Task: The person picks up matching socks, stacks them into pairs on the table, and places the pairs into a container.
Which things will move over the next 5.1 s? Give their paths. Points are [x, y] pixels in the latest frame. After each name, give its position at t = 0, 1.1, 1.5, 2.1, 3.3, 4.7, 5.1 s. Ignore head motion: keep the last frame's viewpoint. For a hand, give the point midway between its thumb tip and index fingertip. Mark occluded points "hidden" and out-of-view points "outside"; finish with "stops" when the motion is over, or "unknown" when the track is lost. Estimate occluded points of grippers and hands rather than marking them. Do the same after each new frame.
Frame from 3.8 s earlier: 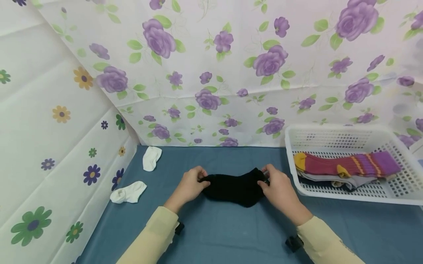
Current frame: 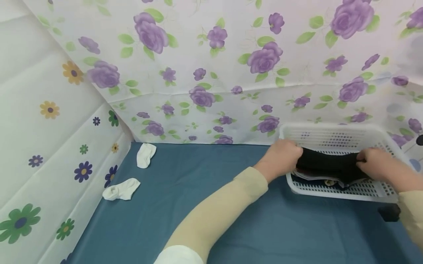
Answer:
white ankle sock: [122, 190] [122, 190] [122, 190] [122, 190] [190, 188] [234, 185] [231, 184]
left hand: [289, 157] [218, 161] [213, 179] [159, 171] [194, 173] [225, 177] [217, 188]
right hand: [351, 159] [262, 164] [246, 181] [254, 184] [247, 187] [253, 165] [252, 172]

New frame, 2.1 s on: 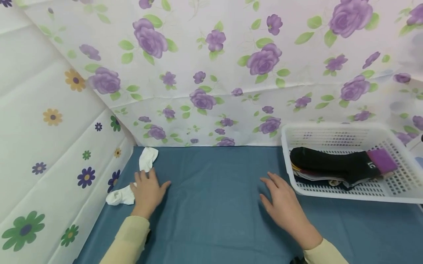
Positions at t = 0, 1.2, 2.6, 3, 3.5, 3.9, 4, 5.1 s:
white ankle sock: [123, 196] [192, 191] [234, 188] [229, 188] [227, 176] [230, 180] [231, 183] [228, 186]
left hand: [161, 174] [196, 176] [227, 179] [219, 191] [210, 175] [214, 181] [214, 182] [215, 186]
right hand: [257, 186] [250, 189] [255, 167] [254, 174] [253, 175] [253, 178] [254, 181] [245, 187]

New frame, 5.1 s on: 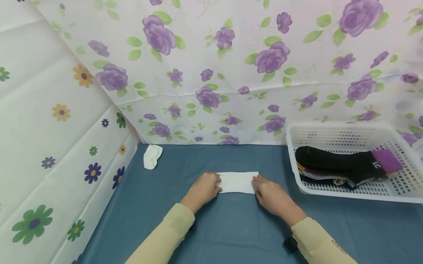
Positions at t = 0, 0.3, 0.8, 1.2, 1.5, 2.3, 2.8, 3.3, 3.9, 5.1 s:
white ankle sock: [152, 156] [152, 156] [152, 156] [152, 156] [154, 150] [183, 161] [228, 160] [245, 174] [239, 175] [233, 173]
left hand: [219, 184] [218, 186] [197, 160] [169, 149] [161, 152] [182, 166] [223, 167] [241, 181] [222, 163] [234, 161]
right hand: [250, 185] [250, 188] [254, 173] [258, 174] [258, 176] [252, 181] [242, 173] [243, 170] [253, 164] [244, 162]

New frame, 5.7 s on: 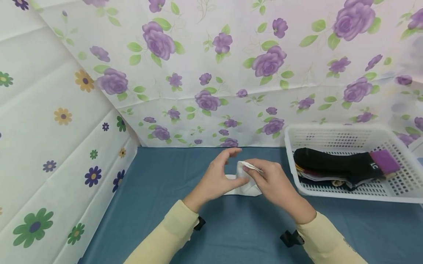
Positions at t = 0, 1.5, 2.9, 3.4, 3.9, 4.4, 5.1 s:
white ankle sock: [237, 191] [237, 191] [237, 191] [232, 183] stops
white ankle sock: [246, 175] [235, 176] [234, 182] stops
left hand: [242, 164] [213, 171] [220, 178] [219, 182] [217, 178] [215, 179] [215, 176]
right hand: [239, 166] [251, 168] [243, 181] [248, 184] [250, 177] [252, 181] [250, 175]

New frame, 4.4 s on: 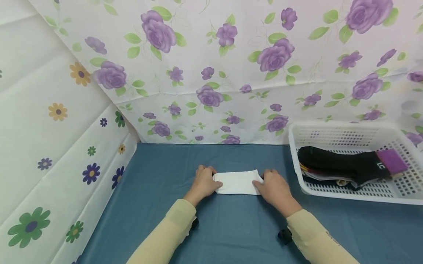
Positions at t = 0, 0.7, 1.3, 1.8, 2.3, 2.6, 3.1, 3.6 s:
white ankle sock: [237, 185] [237, 183] [240, 171] [253, 163] [278, 150] [306, 146] [335, 152] hidden
white ankle sock: [237, 181] [237, 179] [239, 167] [252, 159] [277, 145] [304, 142] [335, 149] hidden
left hand: [217, 177] [217, 174] [215, 163] [222, 156] [243, 144] [269, 141] [301, 147] unknown
right hand: [255, 179] [252, 173] [257, 167] [271, 159] [296, 145] [324, 140] [352, 145] unknown

